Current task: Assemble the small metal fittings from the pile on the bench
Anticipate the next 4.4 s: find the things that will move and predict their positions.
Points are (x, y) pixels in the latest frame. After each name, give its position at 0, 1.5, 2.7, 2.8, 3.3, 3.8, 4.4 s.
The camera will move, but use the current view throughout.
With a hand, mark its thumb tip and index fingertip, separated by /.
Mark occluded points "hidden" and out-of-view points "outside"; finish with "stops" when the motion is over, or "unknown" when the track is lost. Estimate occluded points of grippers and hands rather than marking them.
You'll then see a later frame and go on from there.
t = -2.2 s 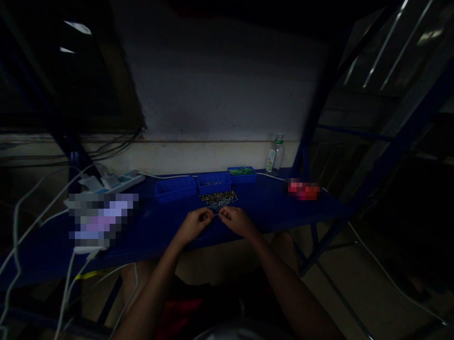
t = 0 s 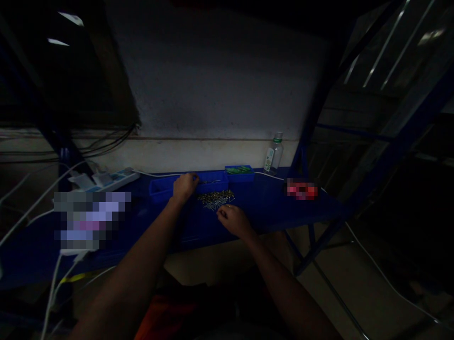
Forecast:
left hand: (199, 179)/(197, 178) (204, 213)/(208, 212) (205, 213)/(208, 213) (205, 213)/(208, 212) (205, 212)/(208, 213) (205, 212)/(208, 212) (204, 212)/(207, 208)
right hand: (219, 212)/(219, 215) (233, 205)/(231, 204) (236, 206)/(233, 204) (236, 205)/(233, 203) (237, 204)/(232, 202) (236, 204)/(232, 202) (223, 206)/(218, 204)

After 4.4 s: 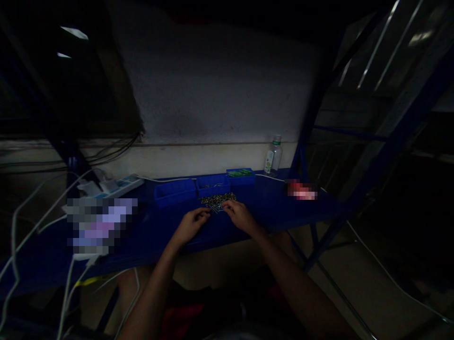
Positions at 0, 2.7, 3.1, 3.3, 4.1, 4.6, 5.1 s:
right hand: (227, 208)/(222, 207) (217, 216)/(215, 215) (217, 216)/(216, 214) (218, 214)/(217, 213) (215, 219)/(214, 219) (218, 213)/(216, 213) (219, 212)/(217, 213)

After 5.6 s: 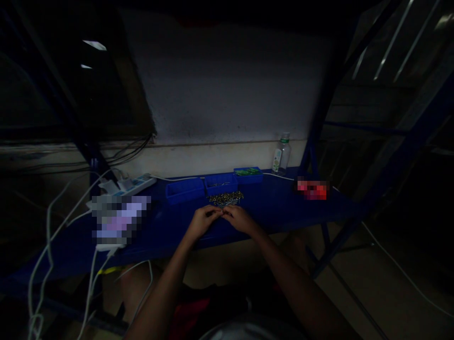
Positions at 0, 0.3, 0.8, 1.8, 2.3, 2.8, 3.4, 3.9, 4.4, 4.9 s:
small metal fitting: (223, 212) (222, 210) (222, 209) (208, 191) hidden hidden hidden hidden hidden hidden
left hand: (222, 213)/(224, 212) (220, 213)/(222, 213) (221, 210)/(222, 208) (209, 193)/(209, 189) (206, 210)/(209, 209) (210, 212)/(212, 212) (215, 213)/(218, 212) stops
right hand: (222, 215)/(222, 216) (227, 207)/(226, 208) (224, 212)/(223, 214) (227, 210)/(224, 211) (233, 205)/(231, 204) (238, 204)/(238, 201) (237, 202)/(236, 200) (238, 202)/(239, 202) (239, 201)/(239, 204) (232, 209)/(231, 210)

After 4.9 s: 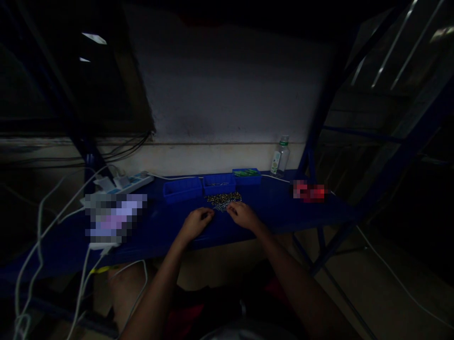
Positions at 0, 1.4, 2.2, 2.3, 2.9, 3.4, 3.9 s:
right hand: (230, 210)/(229, 210) (222, 215)/(220, 212) (221, 216)/(221, 218) (221, 216)/(220, 217) (223, 214)/(220, 213) stops

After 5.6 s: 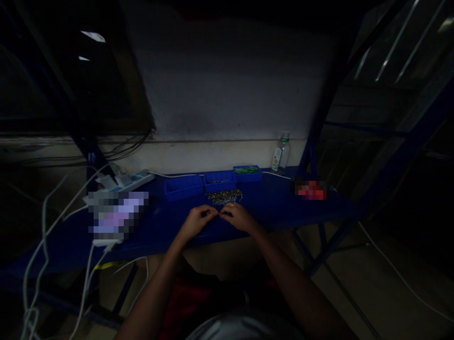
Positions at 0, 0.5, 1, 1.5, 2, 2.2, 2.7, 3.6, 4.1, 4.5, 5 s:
small metal fitting: (219, 213) (219, 212) (218, 210) (213, 203) (206, 184) hidden hidden hidden hidden hidden hidden
small metal fitting: hidden hidden hidden hidden hidden hidden hidden (213, 200) (220, 210) stops
left hand: (216, 213)/(218, 213) (216, 216)/(218, 217) (215, 211)/(217, 212) (211, 203)/(211, 207) (207, 185)/(206, 185) (205, 198)/(207, 196) (207, 197)/(210, 196) (212, 201)/(212, 200) (218, 213)/(220, 211) stops
right hand: (221, 216)/(220, 215) (223, 212)/(221, 210) (222, 215)/(220, 214) (227, 205)/(225, 199) (233, 203)/(230, 199) (233, 204)/(230, 201) (231, 207)/(228, 206) (228, 207)/(226, 206) (222, 211)/(220, 211) (223, 211)/(221, 215) (224, 211)/(222, 215)

